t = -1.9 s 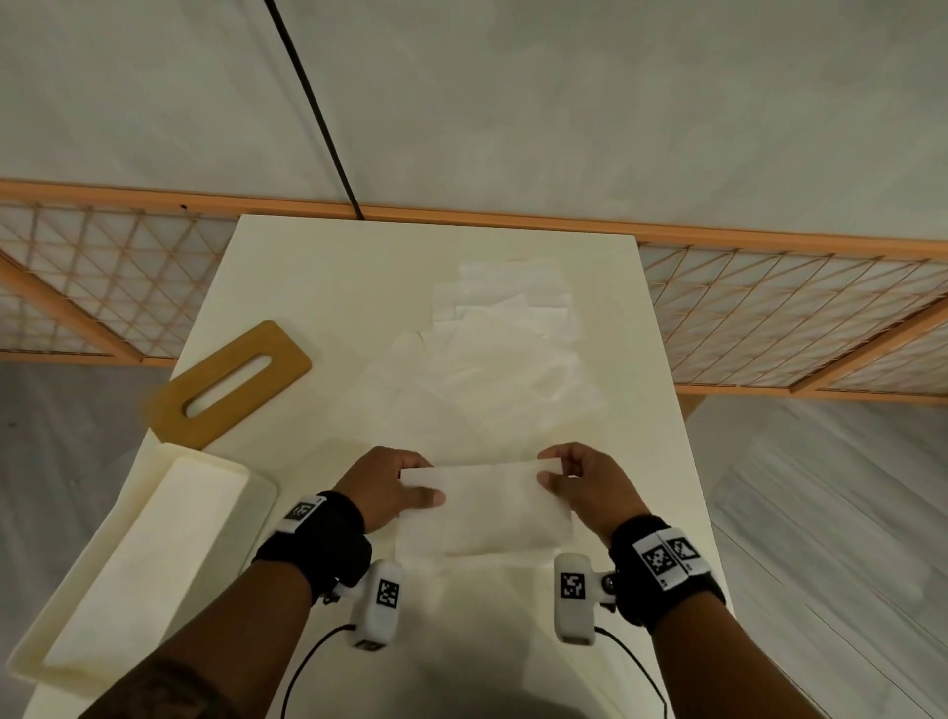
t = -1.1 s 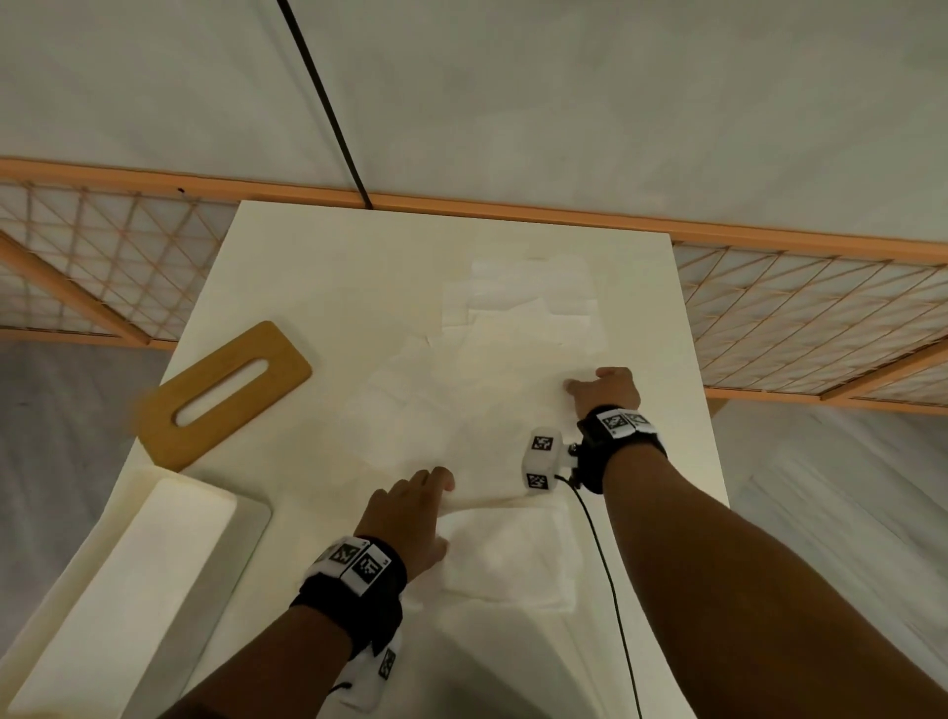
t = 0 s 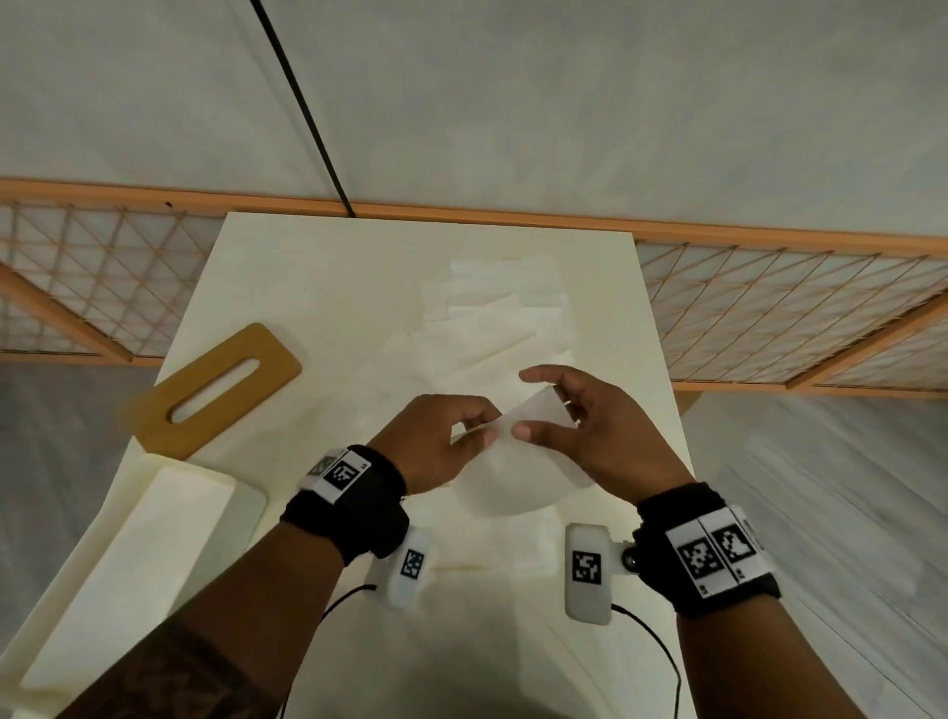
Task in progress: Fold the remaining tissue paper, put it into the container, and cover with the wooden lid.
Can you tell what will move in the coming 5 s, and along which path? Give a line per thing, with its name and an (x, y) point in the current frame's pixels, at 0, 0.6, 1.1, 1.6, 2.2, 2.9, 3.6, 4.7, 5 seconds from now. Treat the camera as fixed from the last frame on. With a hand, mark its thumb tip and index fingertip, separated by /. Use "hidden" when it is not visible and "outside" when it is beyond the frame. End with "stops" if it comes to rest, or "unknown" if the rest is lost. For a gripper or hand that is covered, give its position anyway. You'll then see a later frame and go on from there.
white tissue sheet: (518, 460) (475, 533) (514, 535) hidden hidden hidden hidden hidden hidden
stack of folded white tissues: hidden hidden hidden (481, 502) (493, 495) (488, 493) (363, 428) (176, 541) (133, 572)
left hand: (494, 428)/(500, 433) (435, 510)/(425, 506) (484, 540)/(489, 486) (470, 480)/(470, 466) (505, 507)/(497, 471) (489, 481)/(448, 415) (331, 456)/(323, 439) (156, 588)/(158, 557) (296, 493)/(307, 478)
right hand: (520, 424)/(525, 380) (526, 501)/(533, 503) (532, 536)/(561, 502) (566, 471)/(530, 501) (493, 488)/(498, 477) (489, 478)/(497, 452) (389, 391)/(406, 356) (203, 493)/(182, 481) (443, 454)/(469, 412)

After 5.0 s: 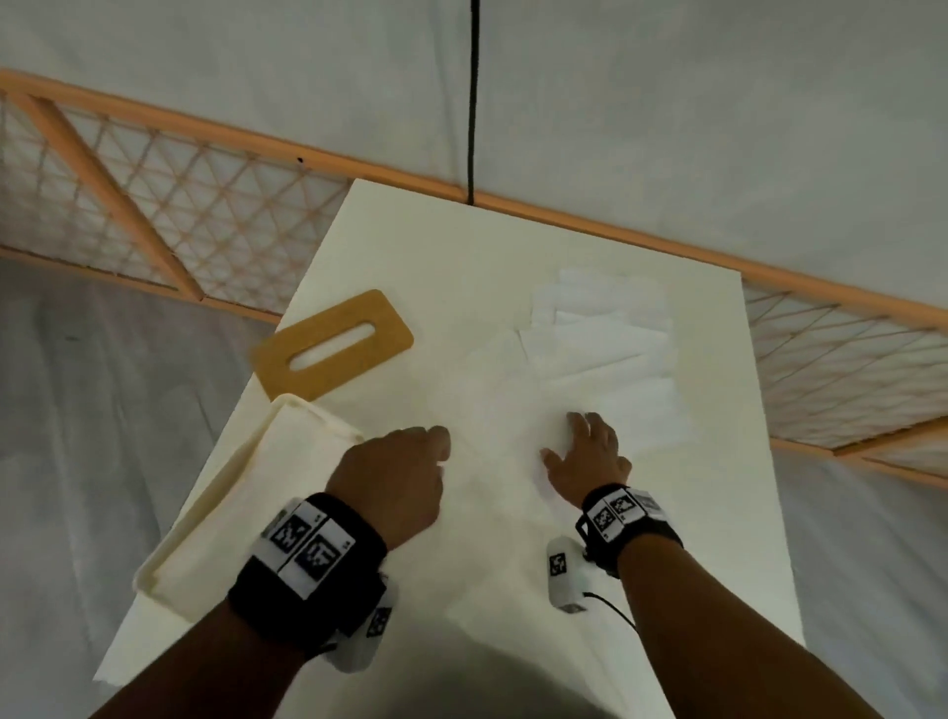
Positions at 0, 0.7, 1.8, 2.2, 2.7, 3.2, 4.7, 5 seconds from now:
white tissue sheet: hidden (614, 493) (660, 495) (639, 506) (595, 513) (697, 509) (697, 509) hidden
white tissue sheet: hidden (712, 428) (712, 428) (712, 428) (671, 434) (689, 437) (689, 442) (604, 512)
left hand: (442, 459)/(448, 447) (562, 467)/(553, 435) (569, 459)/(580, 450) (542, 466)/(545, 467) (506, 496)/(509, 475) (626, 437)/(644, 391) (585, 407)/(582, 407) (528, 477)/(520, 479)
right hand: (545, 452)/(573, 416) (668, 502)/(689, 478) (677, 490)/(676, 468) (660, 502)/(660, 498) (688, 464)/(685, 460) (704, 446)/(707, 438) (708, 451)/(709, 449) (624, 494)/(633, 493)

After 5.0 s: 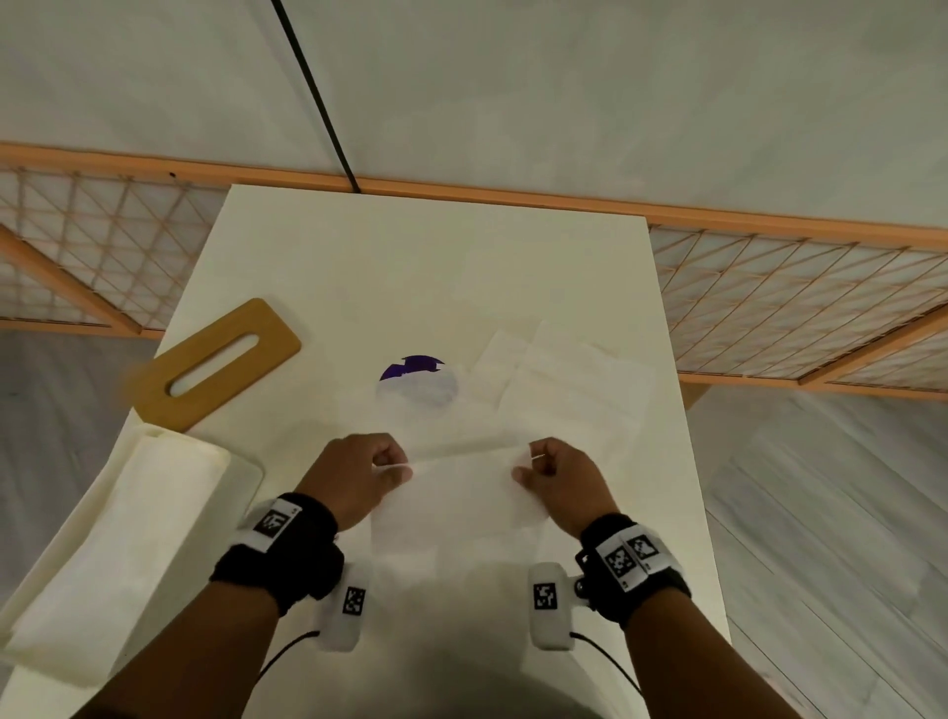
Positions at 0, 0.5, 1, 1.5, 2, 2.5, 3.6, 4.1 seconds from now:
white tissue sheet: (456, 497) (460, 495) (467, 493) (484, 492) (484, 492) hidden hidden hidden
white tissue sheet: (575, 388) (575, 388) (567, 398) (563, 402) (538, 398) (467, 486) (473, 502) (474, 516)
white tissue sheet: hidden hidden hidden hidden hidden (535, 398) (543, 419) (534, 436)
left hand: (407, 469)/(398, 473) (406, 481)/(405, 465) (404, 481)/(405, 466) (456, 448)/(453, 430) (520, 400)/(537, 345) (430, 463)/(429, 466) (447, 500)/(441, 461) (421, 503)/(446, 503)
right hand: (515, 469)/(525, 466) (585, 421)/(617, 412) (622, 392)/(640, 369) (612, 402)/(612, 393) (559, 400)/(562, 387) (520, 471)/(529, 450) (584, 454)/(611, 430) (586, 412)/(598, 413)

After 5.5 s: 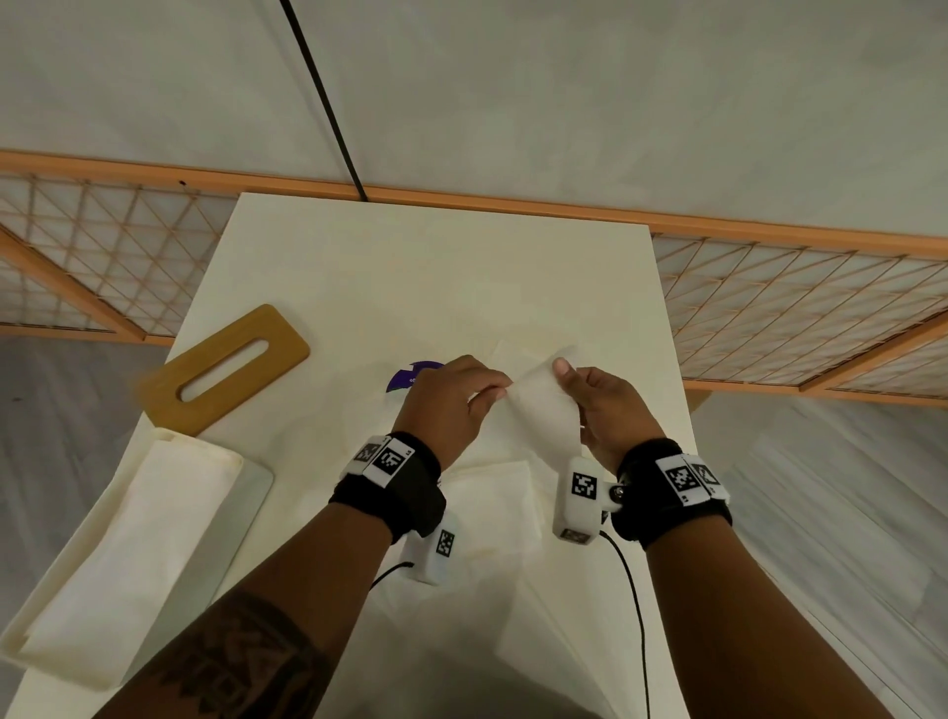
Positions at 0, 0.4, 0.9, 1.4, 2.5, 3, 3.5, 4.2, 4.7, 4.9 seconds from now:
white tissue sheet: (541, 408) (505, 404) (470, 394) (471, 478) (468, 509) (468, 509) (468, 509) hidden hidden hidden
white tissue sheet: hidden hidden hidden (491, 398) (493, 410) (489, 406) (432, 411) (463, 512) (480, 513) (493, 512)
left hand: (498, 387)/(507, 384) (460, 361)/(467, 363) (434, 351)/(443, 352) (428, 469)/(419, 458) (436, 451)/(410, 420) (440, 379)/(437, 372) (399, 370)/(415, 369) (390, 492)/(387, 498) (457, 505)/(452, 458) (464, 509)/(462, 471)
right hand: (556, 363)/(559, 387) (536, 373)/(545, 371) (525, 308)/(518, 308) (527, 444)/(526, 432) (552, 387)/(578, 373) (556, 400)/(548, 370) (505, 394)/(509, 394) (516, 487)/(519, 486) (516, 492)/(540, 497) (515, 497)/(542, 499)

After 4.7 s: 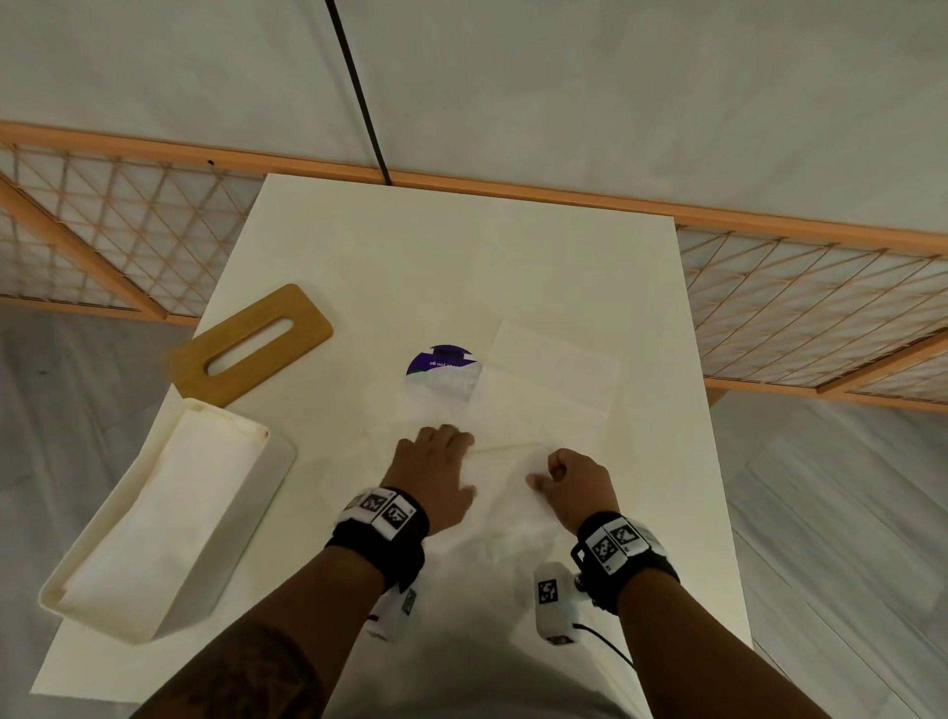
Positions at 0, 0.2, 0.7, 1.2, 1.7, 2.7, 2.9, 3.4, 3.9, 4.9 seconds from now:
white tissue sheet: (501, 492) (513, 492) (519, 512) (503, 508) (479, 508) (479, 508) (479, 508) hidden hidden hidden
white tissue sheet: (545, 388) (545, 388) (545, 388) (571, 399) (520, 371) (479, 409) (486, 407) (471, 510) (490, 502) (488, 490)
left hand: (475, 486)/(471, 440) (481, 490)/(480, 453) (484, 510)/(487, 496) (467, 495)/(488, 463) (494, 399)/(466, 391) (431, 388)/(427, 382) (428, 386)/(422, 382) (430, 499)/(423, 477) (455, 497)/(461, 452) (446, 499)/(470, 462)
right hand: (532, 476)/(557, 481) (532, 481)/(559, 483) (525, 467)/(534, 483) (578, 421)/(638, 423) (557, 390)/(571, 384) (538, 399)/(551, 393) (541, 392)/(554, 391) (524, 491)/(532, 473) (523, 493)/(535, 476) (545, 415)/(570, 409)

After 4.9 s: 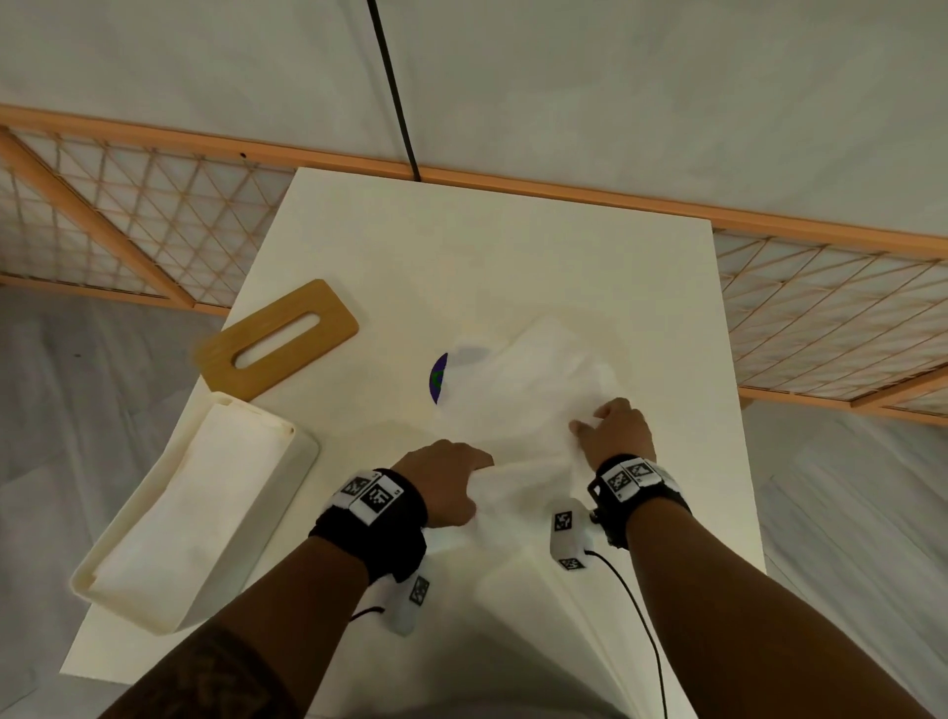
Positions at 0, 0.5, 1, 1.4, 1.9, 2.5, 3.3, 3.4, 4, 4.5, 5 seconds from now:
white tissue sheet: (515, 501) (511, 512) (491, 490) (497, 522) (500, 535) (500, 535) hidden hidden hidden hidden hidden
white tissue sheet: (526, 393) (536, 399) (543, 394) (547, 400) (533, 403) (509, 436) (485, 492) (481, 503) (473, 517) stops
white tissue sheet: hidden hidden hidden hidden hidden (585, 398) (585, 398) (585, 398) (585, 398) (567, 391) (559, 393)
left hand: (468, 505)/(493, 467) (458, 512)/(496, 471) (437, 477)/(481, 441) (463, 501)/(481, 469) (494, 375)/(502, 393) (450, 413)/(460, 391) (426, 461)/(435, 457) (419, 473)/(429, 465) (415, 503)/(417, 493) stops
right hand: (571, 422)/(597, 417) (567, 418)/(595, 394) (580, 395)/(595, 396) (574, 405)/(592, 406) (578, 393)/(559, 381) (580, 424)/(569, 410) (557, 484)/(550, 471) (553, 497)/(545, 481) (541, 504)/(535, 504) (607, 386)/(635, 368) (622, 379)/(629, 371)

